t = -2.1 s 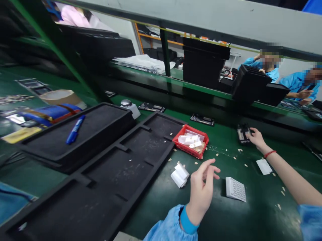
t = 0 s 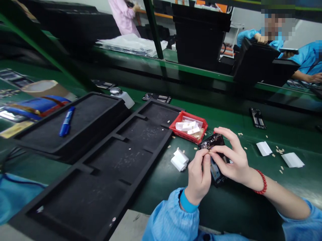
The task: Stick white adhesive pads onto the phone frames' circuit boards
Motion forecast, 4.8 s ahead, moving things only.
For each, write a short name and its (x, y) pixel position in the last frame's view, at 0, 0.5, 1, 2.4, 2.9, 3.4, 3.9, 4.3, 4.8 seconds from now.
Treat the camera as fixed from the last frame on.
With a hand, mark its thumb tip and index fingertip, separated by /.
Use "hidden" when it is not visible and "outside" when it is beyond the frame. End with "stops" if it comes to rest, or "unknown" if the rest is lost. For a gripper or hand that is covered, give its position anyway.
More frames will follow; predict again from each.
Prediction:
black phone frame with circuit board: (215, 157) (216, 169) (211, 169) (211, 160) (211, 159) (211, 160) (211, 163) (201, 159) (223, 167)
sheet of white adhesive pads: (233, 171) (233, 171) (233, 171) (233, 171) (233, 171) (233, 171) (234, 169) (234, 168) (240, 176)
left hand: (206, 155)/(212, 153) (203, 152)/(208, 152) (202, 150)/(200, 139) (205, 157)/(197, 143) (204, 157)/(198, 144) (207, 156)/(199, 145) (207, 154)/(199, 142) (193, 146)/(191, 140) (228, 164)/(228, 158)
right hand: (213, 152)/(210, 154) (195, 121)/(197, 123) (202, 121)/(201, 123) (212, 155)/(212, 156) (212, 156)/(211, 158) (214, 154)/(214, 155) (210, 151)/(215, 152) (230, 169)/(222, 156) (232, 162)/(232, 162)

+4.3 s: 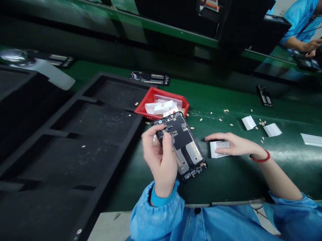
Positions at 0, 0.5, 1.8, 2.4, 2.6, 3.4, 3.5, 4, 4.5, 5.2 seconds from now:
black phone frame with circuit board: (181, 146) (211, 151) (205, 158) (209, 159) (206, 163) (204, 149) (207, 151) (204, 145) stops
sheet of white adhesive pads: (220, 149) (225, 157) (220, 156) (215, 153) stops
left hand: (168, 132)/(165, 126) (213, 147)/(213, 140) (210, 146)/(213, 148) (198, 146)/(206, 134) (197, 148)/(201, 126) (189, 128)/(205, 136) (187, 136)/(207, 140) (205, 158)/(216, 139) (205, 148)/(210, 129) (203, 146)/(208, 125)
right hand: (215, 150)/(207, 138) (218, 143)/(217, 144) (225, 143)/(225, 146) (203, 133)/(202, 139) (204, 127)/(201, 125) (199, 140)/(202, 148) (200, 138)/(202, 145) (205, 152)/(214, 159) (205, 151)/(213, 159) (204, 151)/(211, 159)

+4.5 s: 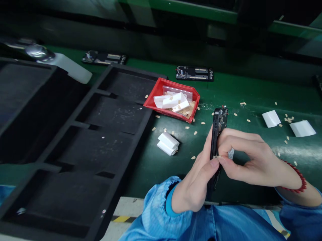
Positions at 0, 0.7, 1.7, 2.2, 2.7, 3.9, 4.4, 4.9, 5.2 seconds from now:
black phone frame with circuit board: (217, 149) (217, 149) (213, 146) (216, 154) (197, 146) (310, 86) stops
black phone frame with circuit board: (195, 74) (195, 74) (195, 74) (195, 74) (195, 74) (211, 105) (204, 141) (190, 139) (189, 136)
left hand: (219, 153)/(224, 128) (216, 151)/(223, 124) (201, 164)/(214, 134) (197, 158)/(204, 134) (179, 138)/(194, 122) (192, 130)/(187, 116) (191, 137)/(192, 134) (184, 141)/(193, 139) (185, 141)/(194, 138)
right hand: (218, 157)/(228, 169) (217, 156)/(226, 168) (213, 162)/(209, 170) (218, 161)/(204, 165) (209, 162)/(207, 121) (215, 119)/(222, 97) (196, 133)/(195, 133) (188, 133)/(186, 133) (190, 133)/(189, 139)

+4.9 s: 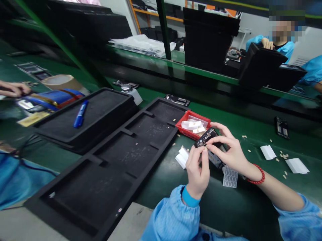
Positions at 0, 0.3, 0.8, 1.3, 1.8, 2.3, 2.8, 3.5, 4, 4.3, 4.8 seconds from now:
black phone frame with circuit board: (211, 147) (212, 145) (195, 159) (214, 167) (213, 163) (213, 163) (213, 162) (213, 163) (213, 165) stops
left hand: (204, 152)/(210, 152) (205, 151)/(211, 150) (171, 151)/(177, 151) (200, 147)/(194, 139) (207, 154)/(200, 140) (204, 157)/(198, 141) (205, 157)/(199, 142) (209, 154)/(201, 140) (206, 154)/(198, 140) stops
right hand: (208, 146)/(207, 145) (209, 146)/(209, 149) (200, 119)/(201, 122) (219, 130)/(218, 132) (215, 153)/(212, 153) (213, 153)/(213, 156) (213, 152)/(213, 156) (213, 154)/(213, 156) (215, 153)/(214, 152) (213, 155)/(215, 150) (213, 155)/(214, 150)

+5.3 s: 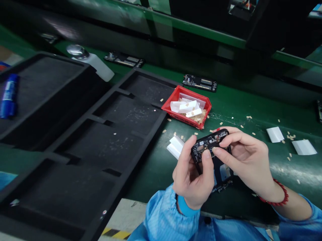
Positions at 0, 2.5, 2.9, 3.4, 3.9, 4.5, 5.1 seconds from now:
black phone frame with circuit board: (213, 160) (314, 106) stops
black phone frame with circuit board: (200, 83) outside outside (299, 204) (237, 145) (195, 185) (298, 196)
left hand: (206, 150)/(192, 136) outside (272, 238)/(252, 205) (258, 176)/(267, 174) (219, 139)/(226, 136) (177, 151)/(166, 131) (243, 155)/(234, 133)
right hand: (213, 150)/(219, 149) outside outside/(300, 233) (283, 183)/(278, 190) (235, 130)/(232, 136) (192, 97)/(192, 102) (263, 160)/(269, 159)

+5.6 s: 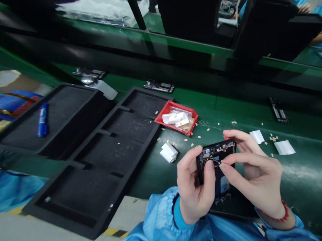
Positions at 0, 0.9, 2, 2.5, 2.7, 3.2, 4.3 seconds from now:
black phone frame with circuit board: (216, 171) (215, 167) (215, 163) (215, 162) (215, 162) (218, 163) (214, 154)
left hand: (208, 163)/(198, 148) (207, 163)/(197, 147) (209, 155)/(200, 141) (209, 155)/(201, 140) (209, 156)/(201, 140) (212, 155)/(203, 141) (203, 137)/(196, 119)
right hand: (220, 163)/(219, 167) (217, 158)/(217, 165) (221, 161)/(215, 153) (219, 164)/(214, 154) (219, 166)/(217, 154) (219, 154)/(226, 146) (222, 150)/(225, 128)

